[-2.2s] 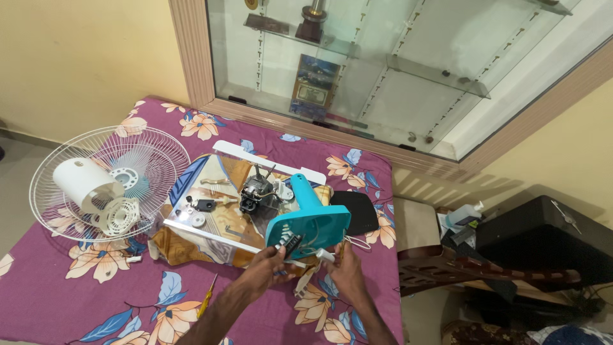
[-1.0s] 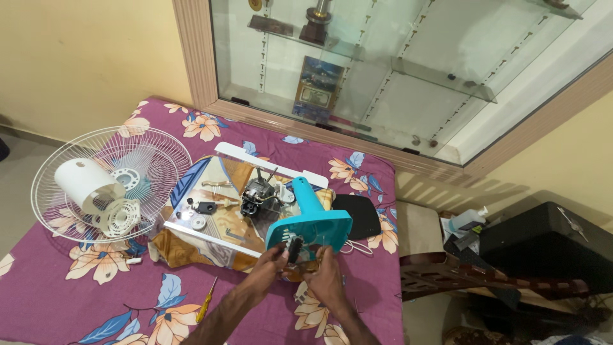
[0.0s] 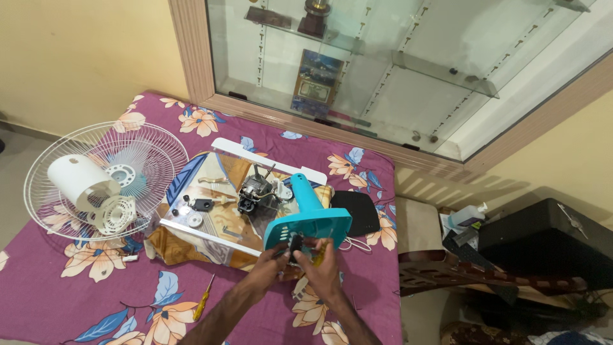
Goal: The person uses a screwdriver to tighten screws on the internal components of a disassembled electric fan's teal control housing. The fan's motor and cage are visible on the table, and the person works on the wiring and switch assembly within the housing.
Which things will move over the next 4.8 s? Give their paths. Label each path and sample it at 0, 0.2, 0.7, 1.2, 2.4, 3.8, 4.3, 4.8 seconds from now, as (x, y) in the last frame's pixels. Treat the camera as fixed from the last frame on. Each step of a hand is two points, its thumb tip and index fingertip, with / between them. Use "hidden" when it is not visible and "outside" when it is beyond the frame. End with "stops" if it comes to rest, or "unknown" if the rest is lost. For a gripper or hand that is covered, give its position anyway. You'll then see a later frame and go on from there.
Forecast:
teal fan base housing: (307, 223) (307, 223) (307, 226) (313, 227) (320, 210) (319, 208) (317, 209) (307, 212)
black switch assembly with white buttons: (295, 245) (295, 244) (304, 243) (309, 241) (303, 212) (299, 215) (295, 216) (313, 213)
yellow-handled screwdriver: (321, 252) (321, 249) (323, 247) (333, 243) (329, 208) (322, 205) (320, 205) (337, 216)
left hand: (288, 252)/(295, 247) (290, 256)/(295, 249) (282, 249)/(255, 233) (276, 242)/(275, 233) (284, 225)/(282, 212) (282, 224)/(282, 206) (287, 221)/(281, 208) (274, 223)/(269, 212)
right hand: (298, 254)/(314, 247) (296, 249)/(312, 245) (303, 248)/(318, 245) (309, 246)/(324, 244) (303, 218)/(320, 214) (303, 214)/(316, 213) (301, 214)/(312, 210) (323, 215)/(333, 213)

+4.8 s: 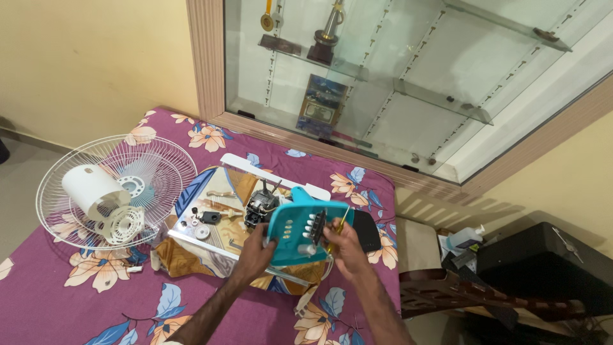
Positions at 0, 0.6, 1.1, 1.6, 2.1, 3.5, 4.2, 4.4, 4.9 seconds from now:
teal fan base housing: (309, 226) (302, 237) stops
black switch assembly with white buttons: (315, 227) (318, 256) (315, 270) (317, 274) (315, 270) (314, 261) stops
yellow-handled screwdriver: (338, 231) (333, 263) (329, 275) (340, 279) (348, 281) (353, 269) (354, 271) (352, 272) (346, 266)
left hand: (277, 236)/(272, 226) (269, 247)/(253, 235) (302, 282)/(303, 278) (307, 283)/(308, 272) (306, 274)/(309, 263) (300, 265)/(299, 249) (299, 264)/(303, 247) (297, 262)/(303, 250) (305, 275)/(311, 251)
right hand: (325, 229)/(334, 228) (328, 259)/(324, 249) (322, 269)/(319, 263) (319, 282)/(331, 281) (337, 269)/(344, 273) (332, 268)/(344, 268) (332, 269)/(347, 271) (328, 270)/(345, 272) (323, 274)/(339, 267)

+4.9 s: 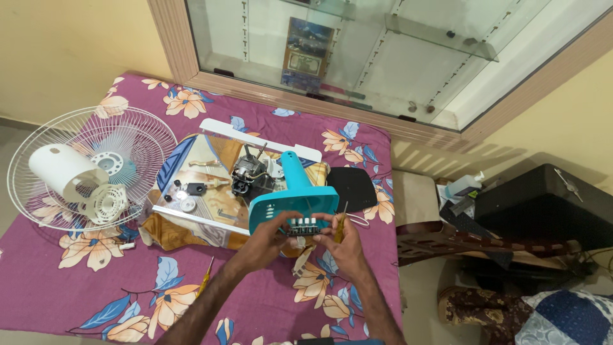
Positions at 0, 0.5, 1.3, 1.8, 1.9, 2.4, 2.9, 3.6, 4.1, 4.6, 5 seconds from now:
yellow-handled screwdriver: (340, 227) (335, 227) (328, 226) (337, 223) (337, 223) (332, 225) (333, 225) (330, 226) (326, 227) (324, 224) (331, 225)
left hand: (297, 241)/(302, 215) (290, 235)/(301, 216) (287, 241)/(304, 216) (290, 235)/(298, 210) (289, 234)/(298, 210) (289, 234)/(297, 210) (289, 233)/(297, 212) (289, 231)/(291, 206) (293, 231)/(295, 208) (291, 233)/(295, 210) (287, 231)/(289, 210)
right hand: (317, 237)/(332, 229) (312, 240)/(329, 229) (314, 237)/(323, 228) (316, 233)/(330, 222) (317, 234)/(330, 223) (319, 231)/(325, 224) (317, 233)/(324, 223) (316, 232)/(323, 227) (307, 236)/(314, 223) (309, 230)/(319, 226) (308, 230)/(314, 214)

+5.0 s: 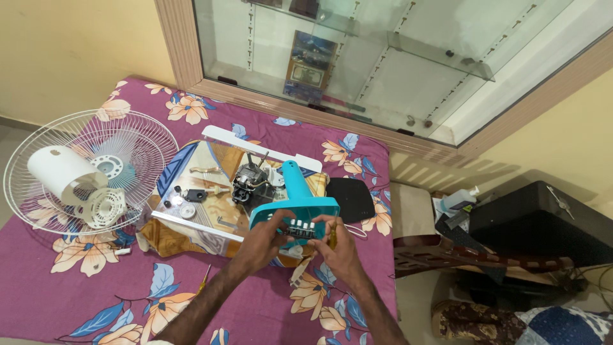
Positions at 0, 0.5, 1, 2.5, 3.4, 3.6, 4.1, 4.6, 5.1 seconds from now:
yellow-handled screwdriver: (333, 235) (332, 236) (329, 237) (323, 234) (321, 234) (327, 235) (331, 234) (334, 233) (337, 231)

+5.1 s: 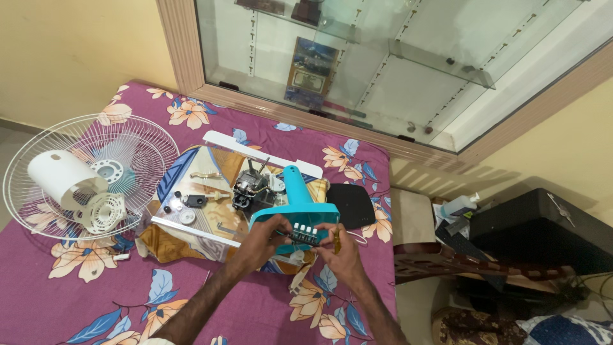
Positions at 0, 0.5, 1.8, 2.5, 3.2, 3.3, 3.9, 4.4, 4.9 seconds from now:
yellow-handled screwdriver: (337, 239) (329, 240) (328, 239) (324, 238) (328, 238) (327, 239) (334, 236) (329, 240) (328, 239)

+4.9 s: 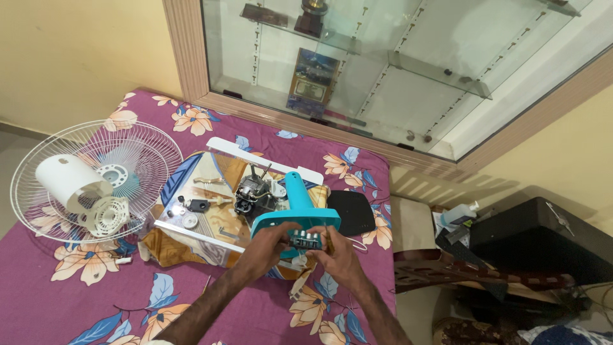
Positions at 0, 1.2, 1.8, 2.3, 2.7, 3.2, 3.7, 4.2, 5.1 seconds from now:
right hand: (308, 252)/(324, 243) (309, 255)/(318, 239) (306, 257)/(310, 240) (305, 256)/(311, 223) (307, 256)/(312, 234) (320, 249)/(328, 244) (308, 259)/(316, 230) (310, 251)/(314, 234) (309, 254)/(311, 233)

